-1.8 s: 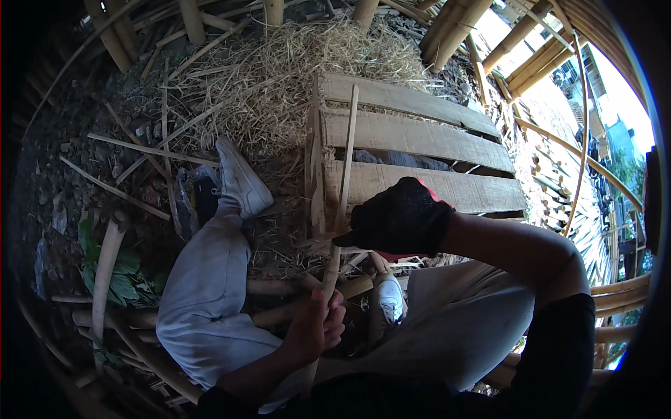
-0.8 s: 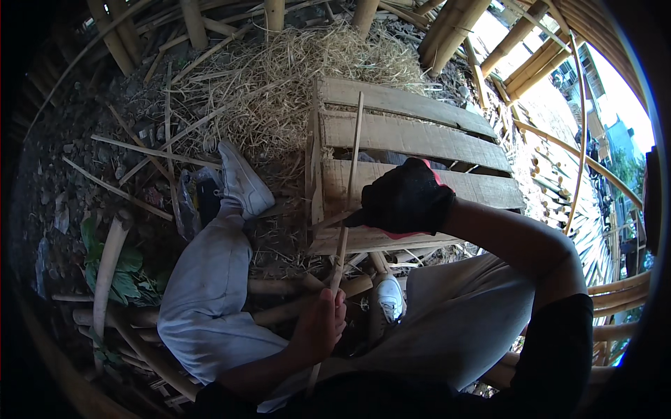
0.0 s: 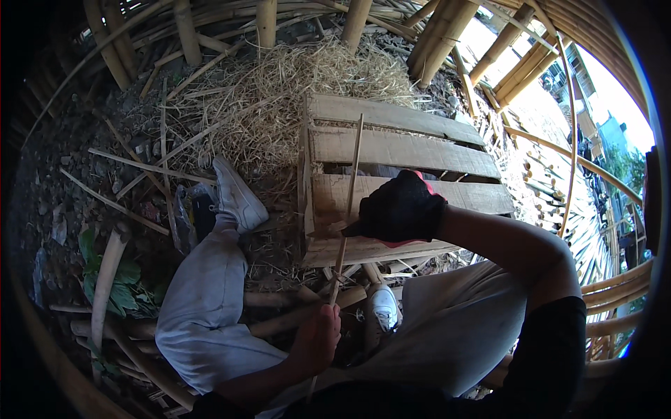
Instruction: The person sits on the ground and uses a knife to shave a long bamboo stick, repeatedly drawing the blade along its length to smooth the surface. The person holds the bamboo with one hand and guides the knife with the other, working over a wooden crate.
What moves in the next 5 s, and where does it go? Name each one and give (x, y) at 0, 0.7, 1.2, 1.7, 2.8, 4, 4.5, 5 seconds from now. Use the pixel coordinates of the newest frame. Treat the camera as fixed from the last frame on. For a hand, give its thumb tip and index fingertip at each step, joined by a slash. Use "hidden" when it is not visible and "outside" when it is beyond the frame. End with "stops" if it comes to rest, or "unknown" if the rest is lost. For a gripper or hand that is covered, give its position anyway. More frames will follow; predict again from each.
long bamboo strip: (343, 245) (343, 236) (344, 236) (340, 223) (339, 240) stops
knife: (346, 223) (347, 192) (375, 121) (325, 226) (341, 213) (330, 223) (363, 118) (385, 131)
left hand: (329, 300)/(339, 320) (322, 300)/(333, 320) (324, 299)/(334, 319) (316, 298)/(331, 322) (320, 297)/(334, 320) (320, 296)/(334, 319) (324, 298)/(336, 320) (323, 306)/(335, 302)
right hand: (359, 222)/(388, 211) (361, 181)/(383, 174) (378, 129)/(406, 130) (351, 227)/(363, 217) (350, 225)/(387, 211) (346, 195)/(377, 192) (369, 119)/(394, 136) (388, 113)/(409, 148)

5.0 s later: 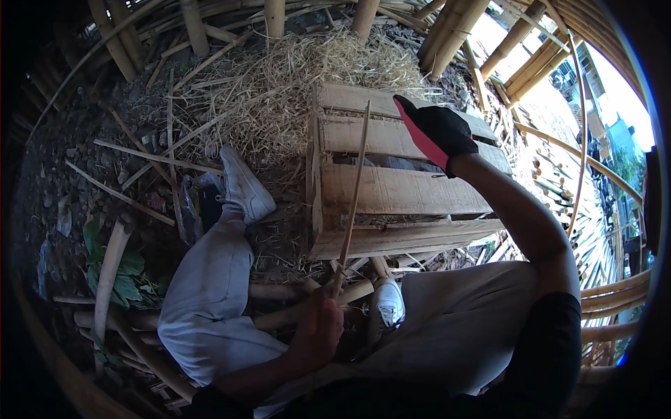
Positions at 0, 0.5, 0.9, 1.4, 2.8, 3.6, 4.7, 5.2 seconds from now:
knife: (396, 122) (334, 162) (295, 272) (296, 322) (294, 313) (338, 168) (342, 223) (373, 141)
left hand: (329, 300)/(341, 296) (338, 306)/(334, 265) (338, 308)/(341, 285) (340, 325)/(341, 311) (338, 315)/(340, 294) (330, 296)/(328, 265) (333, 293)/(350, 298) (335, 298)/(348, 300)
right hand: (399, 103)/(420, 140) (349, 196)/(340, 193) (340, 285)/(303, 280) (339, 311)/(334, 299) (333, 299)/(325, 287) (362, 190)/(361, 199) (361, 180)/(383, 184) (385, 122)/(417, 146)

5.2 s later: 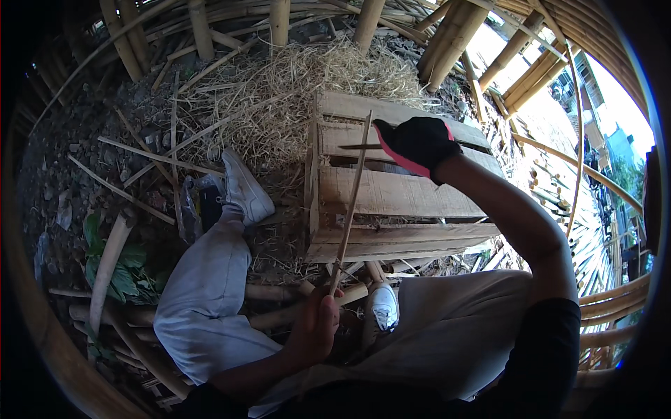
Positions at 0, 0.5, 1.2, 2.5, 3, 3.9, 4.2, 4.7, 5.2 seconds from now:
knife: (369, 147) (370, 118) (331, 219) (374, 114) (352, 164) (349, 189) (358, 151) (348, 187) (336, 229)
right hand: (381, 129)/(411, 153) (373, 119)/(406, 140) (344, 227)/(376, 216) (375, 113)/(403, 134) (362, 147)/(389, 164) (365, 161)/(392, 177) (372, 141)/(398, 161) (426, 108)/(440, 126) (348, 206)/(377, 224)

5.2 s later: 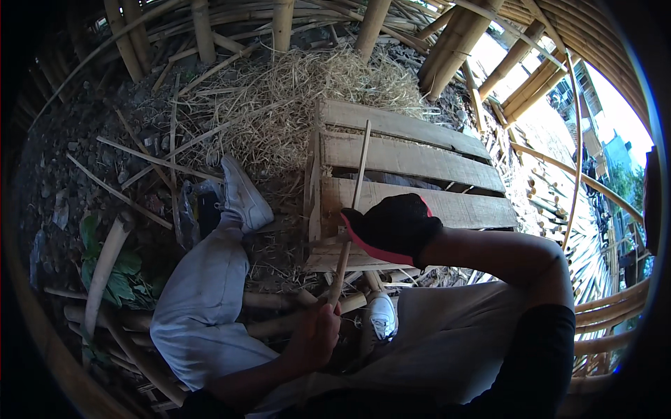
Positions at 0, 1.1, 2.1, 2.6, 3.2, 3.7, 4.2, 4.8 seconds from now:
knife: (335, 240) (375, 130) (342, 210) (353, 205) (344, 223) (346, 206) (344, 176) (347, 225)
right hand: (348, 217)/(377, 235) (389, 125)/(409, 144) (358, 226)/(378, 202) (374, 207)/(395, 192) (359, 220)/(385, 201) (361, 207)/(393, 194) (365, 186)/(381, 176) (369, 226)/(388, 219)

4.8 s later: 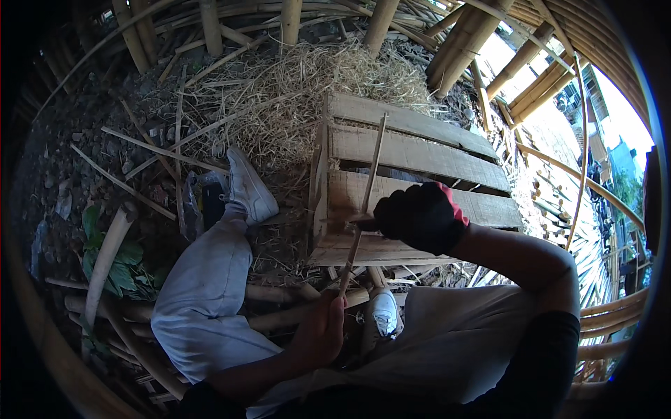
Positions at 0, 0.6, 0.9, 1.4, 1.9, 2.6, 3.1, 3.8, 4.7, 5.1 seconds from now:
knife: (354, 219) (357, 224) (382, 150) (366, 211) (368, 219) (382, 152) (365, 187) (335, 242) (367, 153) (347, 220)
left hand: (338, 302)/(343, 309) (339, 305)/(343, 309) (343, 304)/(346, 310) (346, 308)/(346, 304) (347, 309)/(344, 306) (347, 308)/(345, 309) (336, 306)/(341, 308) (326, 292)/(343, 309) (334, 302)/(345, 313) (333, 301)/(343, 314)
right hand: (377, 221)/(395, 214) (380, 216)/(400, 209) (396, 166)/(415, 164) (384, 210)/(410, 206) (380, 218)/(407, 209) (398, 149)/(425, 175) (444, 137)/(455, 161) (350, 216)/(374, 229) (375, 143)/(406, 174) (363, 236)/(384, 223)

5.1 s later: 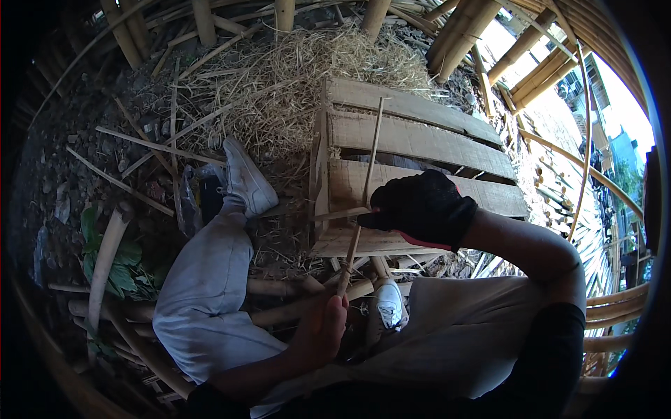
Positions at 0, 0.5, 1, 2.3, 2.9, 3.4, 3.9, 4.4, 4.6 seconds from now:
long bamboo strip: (356, 233) (355, 231) (355, 236) (360, 238) (363, 244) (364, 241) (355, 234) (347, 229) (347, 222)
knife: (348, 213) (342, 260) (368, 162) (355, 220) (398, 133) (404, 116) (376, 152) (343, 197) (324, 232)
left hand: (336, 298)/(347, 310) (337, 302)/(345, 310) (338, 300)/(344, 308) (348, 304)/(347, 301) (351, 305)/(348, 297) (349, 306)/(346, 299) (339, 302)/(343, 303) (326, 294)/(343, 310) (322, 294)/(344, 311)
right hand: (365, 229)/(387, 214) (362, 271)/(384, 254) (377, 184)/(399, 182) (381, 206)/(406, 206) (413, 131)/(431, 155) (413, 110)/(432, 140) (432, 108)/(448, 128) (358, 204)/(381, 202) (345, 241)/(382, 234)

